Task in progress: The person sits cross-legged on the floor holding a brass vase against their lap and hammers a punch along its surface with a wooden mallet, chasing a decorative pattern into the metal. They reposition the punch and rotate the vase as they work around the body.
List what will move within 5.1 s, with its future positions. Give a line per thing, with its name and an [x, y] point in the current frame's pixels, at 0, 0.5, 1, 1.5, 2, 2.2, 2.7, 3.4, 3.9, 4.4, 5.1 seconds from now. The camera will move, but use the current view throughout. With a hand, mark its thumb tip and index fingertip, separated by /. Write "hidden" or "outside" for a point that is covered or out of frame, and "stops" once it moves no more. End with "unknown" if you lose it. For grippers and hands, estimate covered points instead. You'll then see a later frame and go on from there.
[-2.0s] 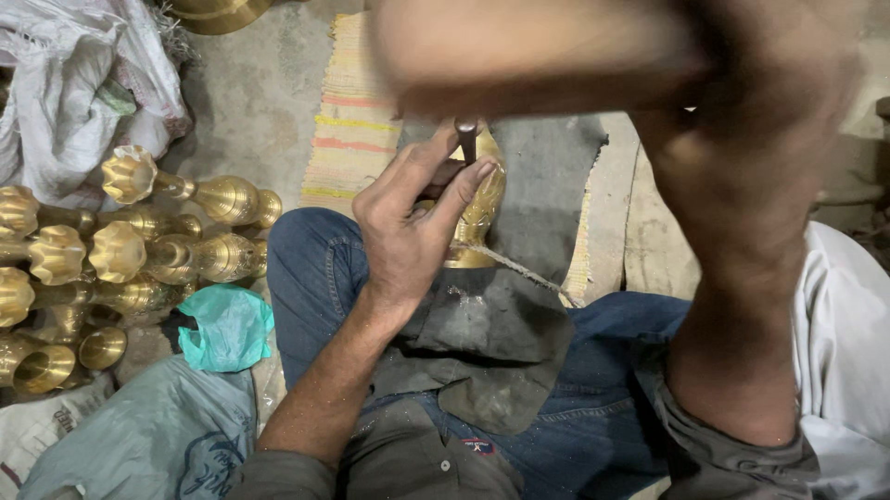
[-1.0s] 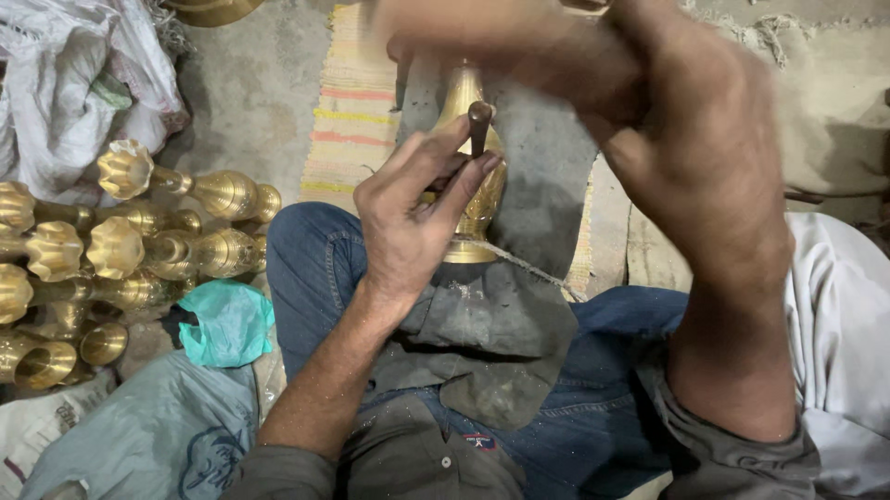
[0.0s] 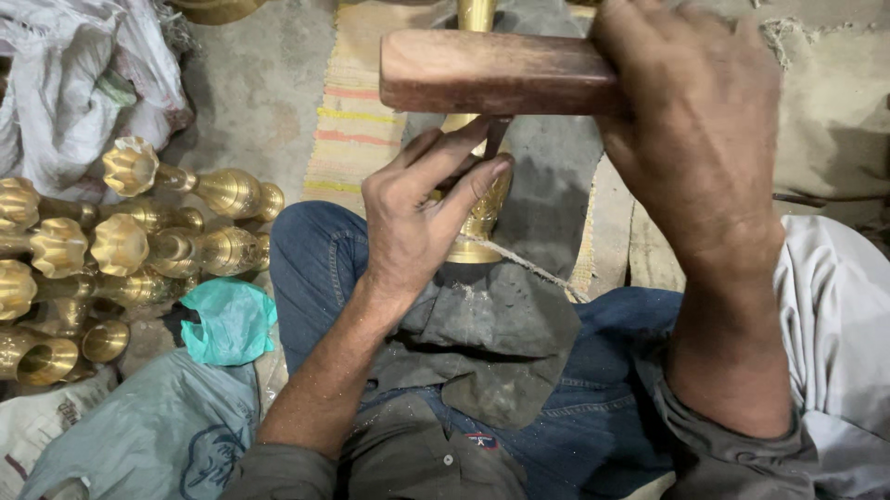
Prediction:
wooden mallet: [515, 74] [547, 31] [575, 42] [499, 90] [527, 42] [523, 62] [612, 57] [495, 116] [515, 84] [472, 60] [504, 80]
dark metal punch: [495, 137] [496, 136] [496, 139] [496, 147] [497, 147] [498, 148] [499, 150] [494, 164] [501, 161] [352, 45] [475, 163]
engraved brass vase: [476, 156] [476, 156] [476, 156] [476, 156] [476, 156] [476, 156] [476, 156] [476, 156] [476, 156] [454, 141] [467, 157]
left hand: [504, 169]/[489, 127] [500, 172]/[486, 128] [495, 176]/[485, 125] [498, 180]/[490, 133] [495, 183]/[487, 131] [498, 184]/[488, 134] [496, 188]/[491, 136] [498, 191]/[495, 136] [490, 194]/[490, 155] [364, 54]/[357, 19] [469, 194]/[478, 157]
right hand: [586, 78]/[602, 49] [596, 80]/[607, 50] [554, 94]/[602, 84] [560, 85]/[580, 60] [575, 93]/[591, 73] [569, 84]/[592, 77] [564, 86]/[582, 41] [578, 106]/[582, 87] [554, 110]/[568, 63] [466, 169]/[473, 80] [549, 143]/[560, 86]

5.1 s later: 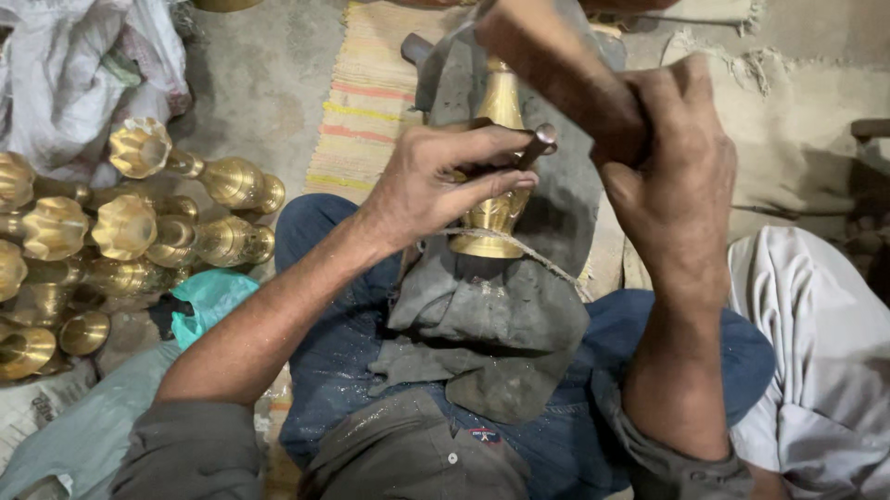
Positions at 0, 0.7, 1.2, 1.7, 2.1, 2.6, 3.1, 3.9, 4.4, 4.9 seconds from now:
wooden mallet: [567, 76] [697, 77] [662, 95] [630, 87] [702, 88] [590, 111] [630, 91] [587, 112] [610, 117] [748, 89]
dark metal punch: [530, 153] [544, 151] [549, 149] [556, 149] [556, 148] [554, 155] [563, 148] [554, 157] [543, 157] [559, 150]
left hand: [522, 182]/[533, 148] [532, 183]/[544, 138] [536, 184]/[547, 146] [544, 184]/[553, 144] [544, 184]/[555, 143] [552, 182]/[567, 137] [545, 181]/[561, 144] [545, 184]/[566, 142] [540, 184]/[554, 152] [541, 182]/[565, 136]
right hand: [602, 138]/[625, 84] [680, 118]/[705, 101] [670, 133]/[682, 125] [645, 133]/[676, 110] [638, 125]/[677, 117] [645, 131]/[668, 122] [644, 117]/[669, 115] [638, 117]/[669, 112] [642, 111]/[655, 105] [633, 113]/[660, 112]

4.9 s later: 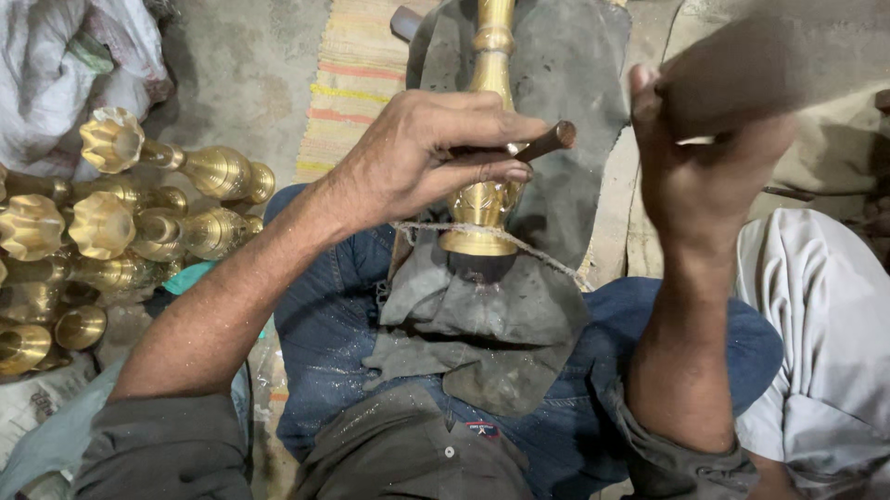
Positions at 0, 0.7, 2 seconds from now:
wooden mallet: [758, 69] [733, 57] [631, 77]
dark metal punch: [541, 144] [534, 141] [524, 136]
left hand: [521, 181]/[547, 129] [511, 179]/[535, 133] [493, 173]/[523, 131]
right hand: [627, 99]/[657, 98] [624, 86]/[645, 80] [622, 103]/[638, 102]

